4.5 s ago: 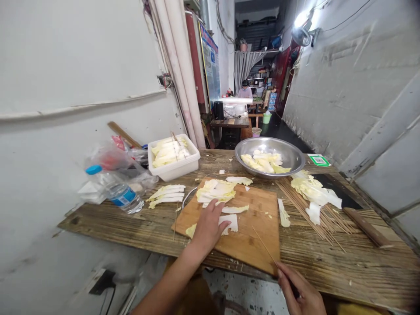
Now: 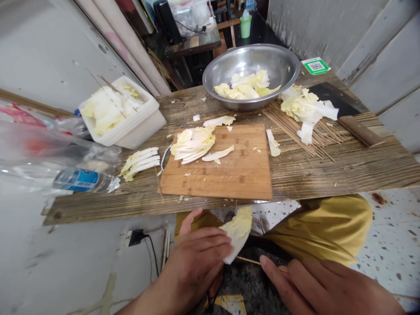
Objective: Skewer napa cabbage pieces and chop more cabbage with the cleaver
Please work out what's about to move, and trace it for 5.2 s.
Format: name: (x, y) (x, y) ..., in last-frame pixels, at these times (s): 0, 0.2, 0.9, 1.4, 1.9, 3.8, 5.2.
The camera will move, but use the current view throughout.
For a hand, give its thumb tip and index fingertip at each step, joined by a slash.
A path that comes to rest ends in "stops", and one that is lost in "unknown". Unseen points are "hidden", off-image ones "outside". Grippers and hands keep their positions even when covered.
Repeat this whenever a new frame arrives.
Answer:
bamboo skewer: (255, 262) (254, 262) (308, 278) (354, 291) (254, 227) (264, 273) hidden
left hand: (225, 257)/(243, 251) (225, 258)/(244, 250) (230, 257)/(245, 253) (238, 262)/(249, 264) (242, 222)/(245, 227) (228, 265)/(241, 260) (252, 259)/(245, 264)

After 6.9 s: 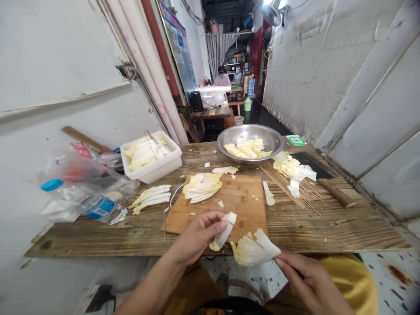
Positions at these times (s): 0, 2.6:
bamboo skewer: (256, 242) (271, 251)
wide napa cabbage piece: (255, 250) (264, 262)
narrow napa cabbage strip: (223, 231) (239, 237)
left hand: (230, 223)/(229, 225) (250, 235)/(248, 242)
right hand: (276, 264)/(263, 259) (288, 273)/(275, 276)

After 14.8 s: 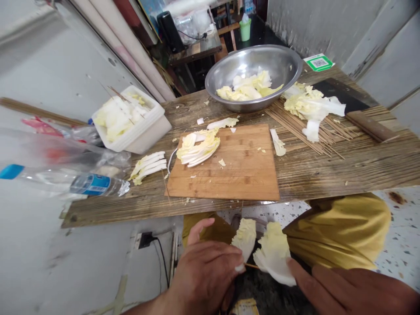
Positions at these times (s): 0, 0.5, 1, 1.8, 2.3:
bamboo skewer: hidden (260, 259) (276, 186) (292, 175) (289, 179)
wide napa cabbage piece: hidden (265, 243) (267, 199) (275, 190) (274, 194)
narrow napa cabbage strip: (244, 242) (245, 236) (251, 185) (266, 172) (263, 177)
pale napa cabbage strip: hidden hidden (191, 157) (202, 157) (198, 151)
left hand: (241, 262)/(244, 264) (246, 255)/(248, 259) (205, 192)/(202, 174) (192, 167)/(195, 165) (180, 143)/(185, 147)

